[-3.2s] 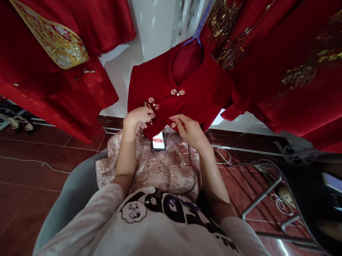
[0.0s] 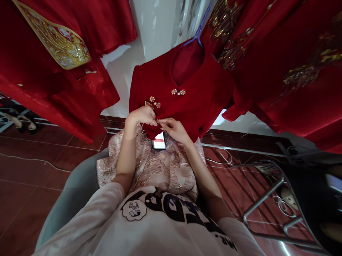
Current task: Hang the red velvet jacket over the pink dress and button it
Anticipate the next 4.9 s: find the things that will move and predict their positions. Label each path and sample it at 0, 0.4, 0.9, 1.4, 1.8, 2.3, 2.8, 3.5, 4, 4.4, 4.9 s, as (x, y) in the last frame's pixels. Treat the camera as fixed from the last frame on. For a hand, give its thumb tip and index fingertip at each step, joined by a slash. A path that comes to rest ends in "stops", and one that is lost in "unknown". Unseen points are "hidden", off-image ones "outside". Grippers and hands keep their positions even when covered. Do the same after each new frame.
right hand: (158, 124)/(156, 123) (160, 119)/(155, 115) (151, 101)/(147, 99) (154, 111)/(149, 111) (159, 115)/(151, 116) (157, 118)/(152, 115) (163, 118)/(159, 115) (162, 120)/(159, 116) (159, 124)/(158, 116) (158, 123)/(157, 118) (159, 121)/(156, 125)

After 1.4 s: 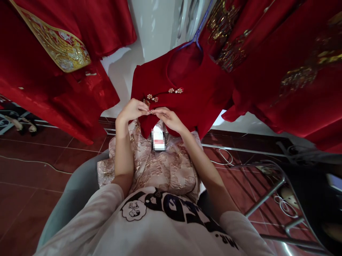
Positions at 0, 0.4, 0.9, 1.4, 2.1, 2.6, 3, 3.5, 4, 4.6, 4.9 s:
left hand: (149, 114)/(149, 112) (149, 119)/(151, 118) (149, 118)/(152, 118) (151, 123)/(150, 114) (152, 119)/(150, 117) (158, 117)/(156, 116) (158, 116)/(157, 116) (154, 96)/(154, 103) (155, 101)/(153, 105) (179, 95)/(178, 92) (177, 93)/(177, 95)
right hand: (153, 113)/(149, 112) (159, 116)/(151, 118) (157, 120)/(152, 116) (163, 120)/(159, 116) (162, 121)/(159, 118) (159, 125)/(158, 118) (158, 124)/(156, 119) (159, 122)/(156, 126) (158, 123)/(155, 127) (163, 121)/(163, 130) (175, 104)/(171, 100)

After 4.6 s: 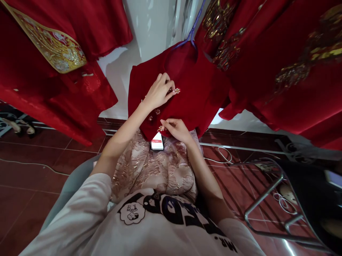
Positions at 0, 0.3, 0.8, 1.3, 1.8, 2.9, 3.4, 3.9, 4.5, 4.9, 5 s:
red velvet jacket: (177, 91) (178, 90) (177, 87) (180, 73) (180, 83) (181, 108) stops
pink brocade dress: (155, 165) (155, 165) (155, 165) (156, 153) (158, 151) (156, 154) stops
purple wire hanger: (190, 38) (190, 38) (190, 38) (190, 38) (190, 38) (190, 38) (187, 67) stops
left hand: (176, 94)/(175, 91) (174, 93)/(174, 95) (160, 93)/(150, 92) (152, 66)/(148, 65) unknown
right hand: (159, 120)/(161, 130) (171, 104)/(167, 100) (162, 80)/(172, 69) (196, 81)/(204, 79) (218, 87)/(214, 86) (189, 123)/(189, 113) (198, 126)/(195, 118) (216, 120)/(219, 128) (249, 113)/(255, 112) (275, 107)/(267, 99) (276, 107)/(267, 99)

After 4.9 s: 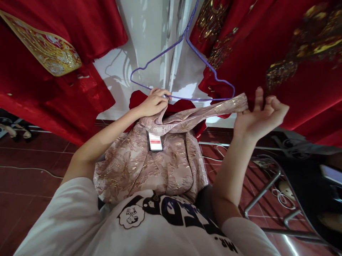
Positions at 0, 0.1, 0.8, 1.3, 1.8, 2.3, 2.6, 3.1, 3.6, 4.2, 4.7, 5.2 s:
red velvet jacket: (177, 107) (177, 107) (177, 107) (177, 107) (177, 107) (177, 107) (177, 107) (129, 118) (122, 94) (155, 84) (164, 81) (173, 79)
purple wire hanger: (183, 68) (184, 68) (184, 68) (184, 69) (181, 67) (182, 67) (183, 66) (181, 66) (181, 67) (182, 40) stops
left hand: (165, 102)/(162, 110) (165, 102)/(162, 111) (169, 104)/(167, 111) (169, 103)/(167, 111) (125, 89)/(120, 77) (141, 58)/(141, 50) (146, 73)/(146, 72) (136, 119)/(127, 114) (128, 50)/(124, 58) (161, 50)/(157, 57) (165, 70)/(149, 62) (161, 75)/(153, 66)
right hand: (270, 104)/(262, 97) (271, 105)/(262, 97) (223, 77)/(226, 73) (216, 74)/(210, 71) (216, 72)/(209, 72) (213, 73)/(207, 73) (210, 75)/(205, 75) (208, 75)/(205, 75) (207, 74)/(202, 73) (194, 87)/(196, 88) (197, 67)/(196, 67) (249, 78)/(246, 66)

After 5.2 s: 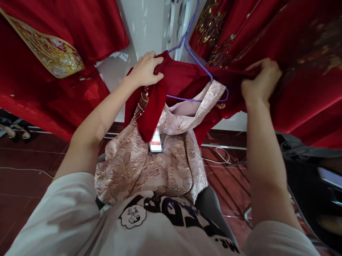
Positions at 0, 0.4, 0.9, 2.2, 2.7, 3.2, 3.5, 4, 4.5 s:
red velvet jacket: (174, 82) (177, 86) (172, 88) (170, 92) (172, 90) (172, 87) (169, 94) (167, 97) (165, 98)
left hand: (162, 78)/(155, 69) (168, 77)/(167, 71) (167, 91)/(164, 82) (169, 102)/(169, 100) (167, 103)/(169, 105) (171, 98)/(173, 100) (169, 107)/(167, 108) (167, 132)/(172, 123) (164, 100)/(163, 102)
right hand: (247, 82)/(245, 70) (212, 97)/(213, 87) (177, 98)/(177, 87) (169, 97)/(170, 92) (168, 101)/(171, 97) (171, 99)/(177, 88) (174, 119)/(178, 115) (179, 117)/(180, 111) (171, 120)/(171, 113)

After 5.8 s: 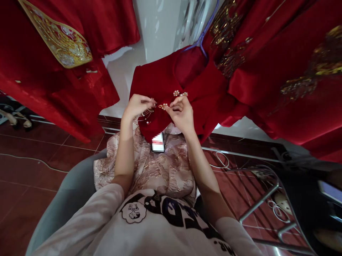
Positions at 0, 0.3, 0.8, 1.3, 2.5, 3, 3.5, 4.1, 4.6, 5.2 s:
left hand: (152, 105)/(156, 104) (155, 105)/(157, 103) (155, 105)/(157, 102) (153, 105)/(156, 103) (148, 132)/(148, 125) (152, 130)/(150, 126) (152, 125)/(153, 126) (158, 127)/(161, 125) (158, 127)/(159, 126) (156, 127)/(156, 127)
right hand: (164, 107)/(172, 105) (158, 104)/(162, 102) (158, 104)/(161, 102) (161, 105)/(162, 104) (179, 128)/(175, 125) (173, 129)/(174, 122) (171, 130)/(176, 128) (161, 123)/(168, 123) (163, 125)/(165, 125) (160, 127)/(161, 127)

